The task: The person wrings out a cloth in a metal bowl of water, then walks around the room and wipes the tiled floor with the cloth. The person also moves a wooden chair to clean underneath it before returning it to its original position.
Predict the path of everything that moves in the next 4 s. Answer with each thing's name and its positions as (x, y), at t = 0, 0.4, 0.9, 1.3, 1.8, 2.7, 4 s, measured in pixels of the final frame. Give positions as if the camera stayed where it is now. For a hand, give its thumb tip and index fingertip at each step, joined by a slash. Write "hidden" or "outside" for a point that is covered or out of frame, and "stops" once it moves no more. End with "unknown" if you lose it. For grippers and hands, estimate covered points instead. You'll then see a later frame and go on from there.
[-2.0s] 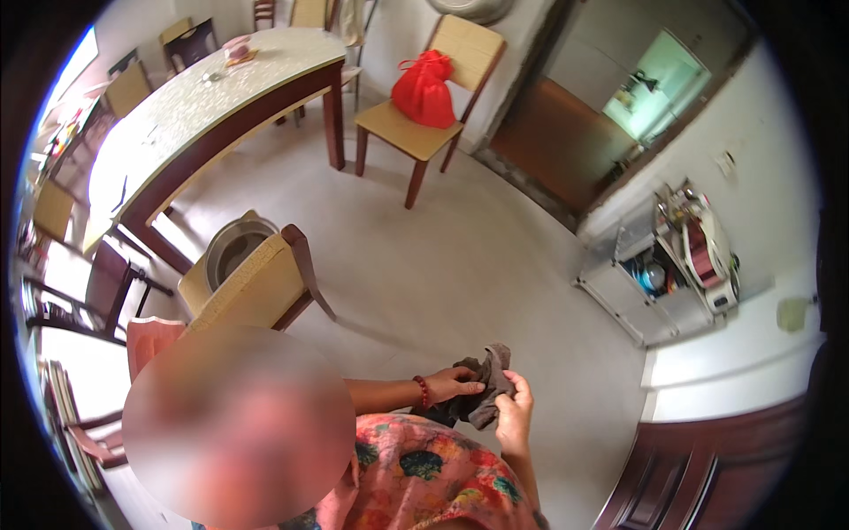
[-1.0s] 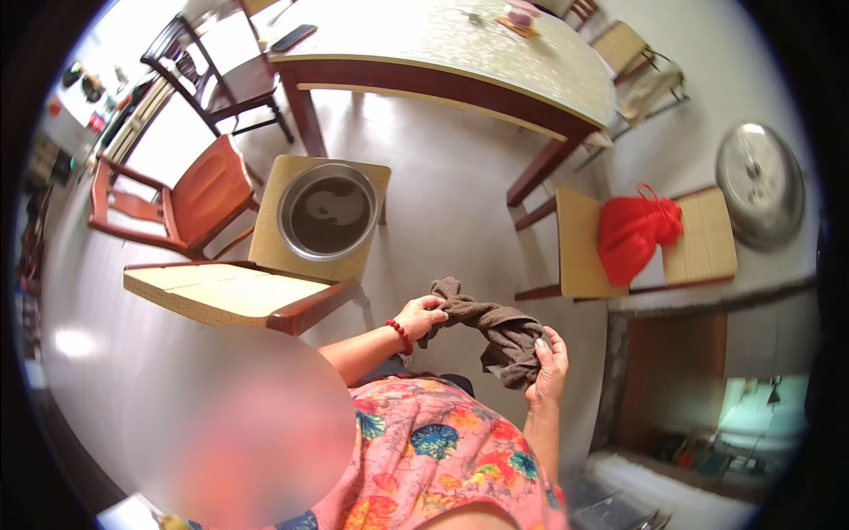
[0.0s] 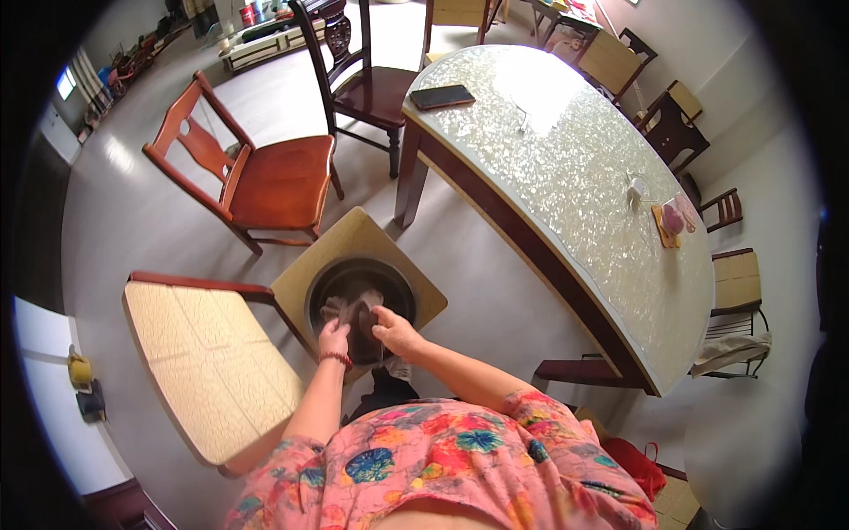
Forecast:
brown cloth: (358, 325) (354, 321) hidden hidden hidden hidden (373, 316)
black smartphone: (442, 97) (442, 97) (442, 97) (443, 102) (446, 99) (459, 104) (452, 113)
left hand: (346, 325)/(339, 317) (336, 324)/(327, 319) (428, 146)/(418, 136) (434, 119)/(433, 89) (432, 121)/(435, 85) (460, 128)/(446, 98) (361, 311)/(355, 311)
right hand: (372, 330)/(371, 309) (373, 318)/(368, 311) (417, 227)/(419, 230) (417, 212)/(414, 216) (414, 219)/(413, 220) (418, 211)/(414, 216) (375, 288)/(384, 306)

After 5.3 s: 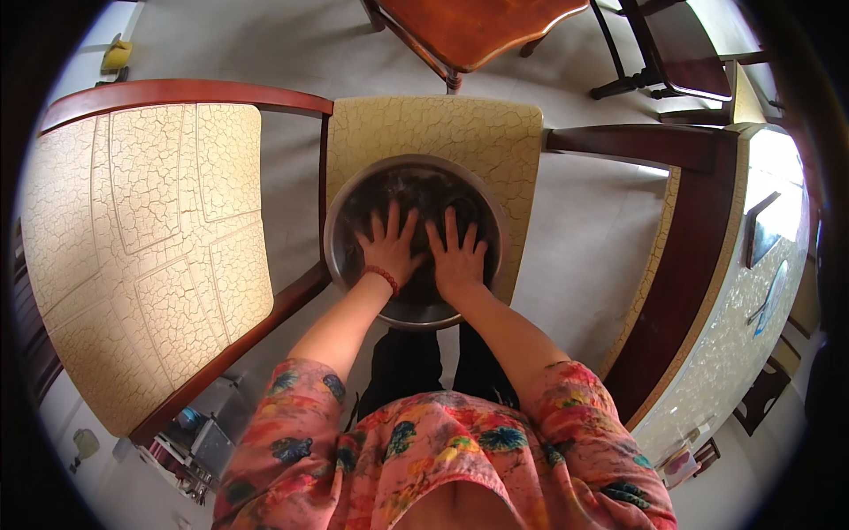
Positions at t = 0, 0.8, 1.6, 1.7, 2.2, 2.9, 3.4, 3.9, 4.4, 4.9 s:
brown cloth: (421, 238) (434, 241) (418, 242) (424, 239) (419, 228) (422, 247) (457, 290) (441, 273) (459, 232) (418, 248)
left hand: (421, 259)/(413, 210) (429, 261)/(423, 228) (390, 243)/(385, 215) (392, 252)/(391, 215) (421, 255)/(413, 213) (427, 267)/(404, 197) (429, 276)/(432, 244) (432, 324)/(416, 302) (450, 277)/(442, 249) (395, 248)/(378, 210)
right hand: (441, 262)/(431, 224) (445, 216)/(442, 209) (442, 225)/(442, 226) (441, 232)/(454, 223) (438, 253)/(435, 216) (445, 279)/(417, 239) (483, 370)/(424, 308) (478, 254)/(465, 220) (460, 226)/(445, 218) (434, 248)/(451, 220)

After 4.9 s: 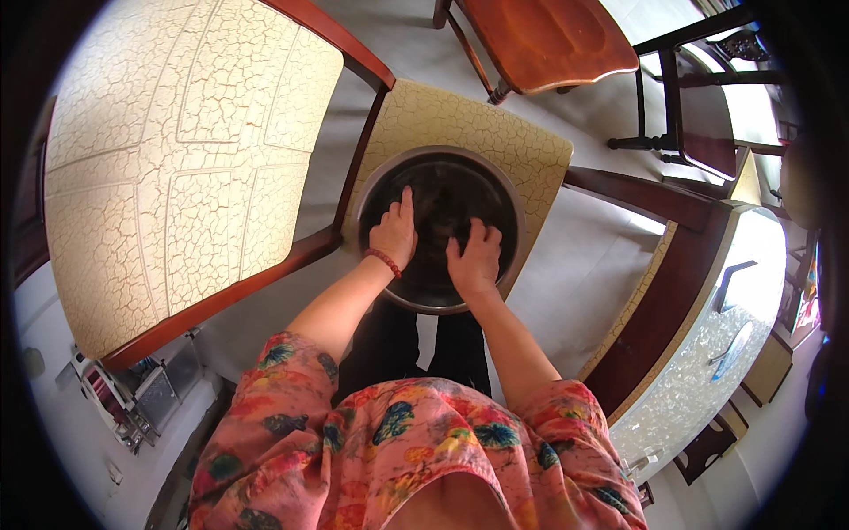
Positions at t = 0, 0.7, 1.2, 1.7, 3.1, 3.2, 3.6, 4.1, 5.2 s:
brown cloth: (435, 236) (432, 213) (438, 237) (474, 296) (433, 273) (433, 269) (445, 240) (453, 237) (463, 273)
left hand: (411, 231)/(407, 191) (415, 226)/(420, 197) (429, 251)/(426, 196) (485, 357)/(497, 302) (385, 213)/(432, 208) (409, 212)/(437, 216) (451, 210)/(453, 202) (463, 199)/(443, 192) (472, 216)/(462, 208)
right hand: (451, 239)/(471, 218) (440, 234)/(438, 206) (463, 228)/(467, 226) (489, 228)/(455, 250) (474, 269)/(440, 262) (444, 288)/(449, 257) (431, 291)/(469, 243) (433, 266)/(445, 248) (468, 274)/(449, 262)

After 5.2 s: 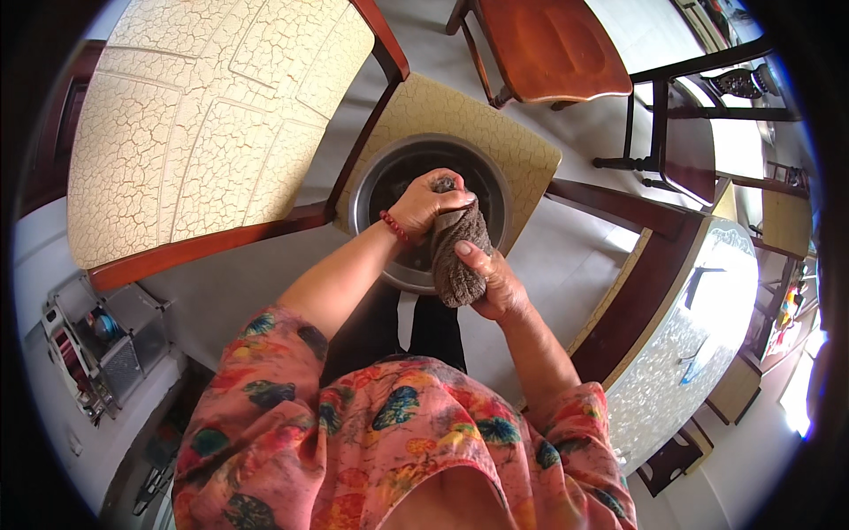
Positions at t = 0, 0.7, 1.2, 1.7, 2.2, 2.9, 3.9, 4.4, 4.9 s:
brown cloth: (458, 245) (432, 225) (428, 233) (444, 250) (441, 241) (453, 244) (426, 267) (423, 235) (423, 239)
left hand: (471, 196)/(462, 189) (435, 200)/(425, 181) (383, 175)/(424, 190) (430, 239)/(433, 207) (398, 203)/(432, 202) (434, 220)/(444, 229) (442, 265)/(433, 262) (448, 219)/(438, 211) (402, 234)/(424, 181)
right hand: (466, 243)/(445, 235) (420, 244)/(439, 237) (456, 231)/(441, 225) (496, 225)/(453, 222) (481, 217)/(485, 210) (407, 285)/(425, 271) (368, 285)/(376, 276) (439, 251)/(454, 237) (466, 239)/(449, 234)

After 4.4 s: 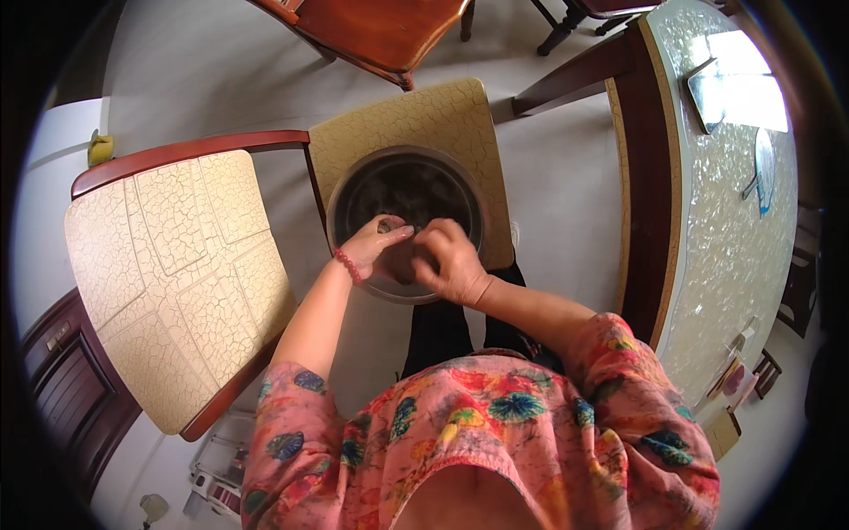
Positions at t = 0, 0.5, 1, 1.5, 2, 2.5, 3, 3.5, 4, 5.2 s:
brown cloth: (401, 254) (401, 259) (377, 274) (442, 305) (476, 308) (626, 364) (635, 364) (516, 335) (519, 275) (506, 270)
left hand: (411, 226)/(407, 221) (370, 274)/(358, 220) (334, 276)/(328, 225) (398, 319)/(388, 245) (427, 286)/(420, 252) (640, 361)/(649, 296) (628, 368)/(639, 322) (520, 324)/(506, 312) (372, 270)/(374, 271) (380, 277)/(376, 260)
right hand: (420, 260)/(422, 241) (441, 230)/(431, 232) (403, 298)/(403, 225) (497, 274)/(468, 265) (529, 341)/(506, 281) (645, 363)/(647, 332) (642, 393)/(656, 346) (536, 334)/(520, 317) (520, 260)/(530, 243) (490, 235)/(495, 216)

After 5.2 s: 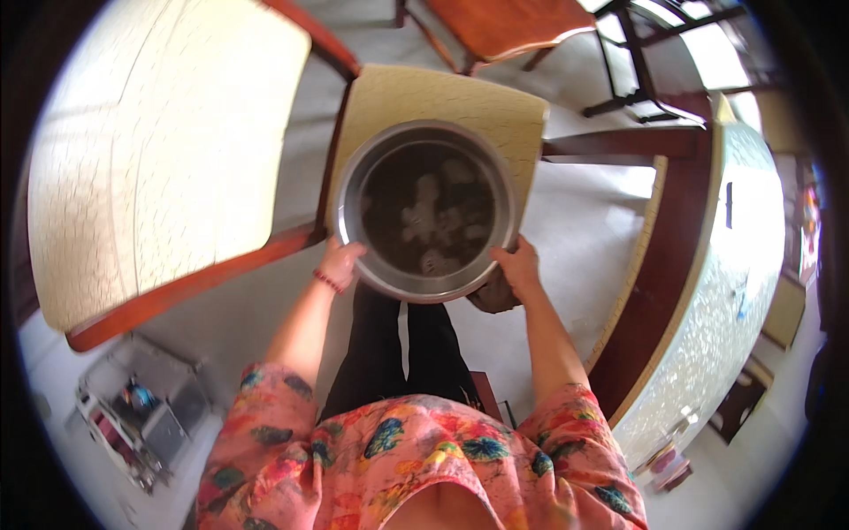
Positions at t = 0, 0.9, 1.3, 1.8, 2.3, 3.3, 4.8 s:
brown cloth: (495, 290) (477, 280) (503, 298) (450, 335) (350, 322) (158, 319) (198, 415)
left hand: (362, 249)/(365, 230) (343, 212)/(343, 204) (369, 303)/(371, 293) (313, 290)/(314, 282) (284, 290)/(286, 277) (163, 292)/(181, 273) (163, 421)/(169, 417)
right hand: (494, 250)/(502, 235) (478, 243)/(506, 229) (525, 278)/(535, 267) (475, 323)/(495, 304) (349, 323)/(364, 285) (143, 308)/(163, 274) (239, 441)/(259, 390)

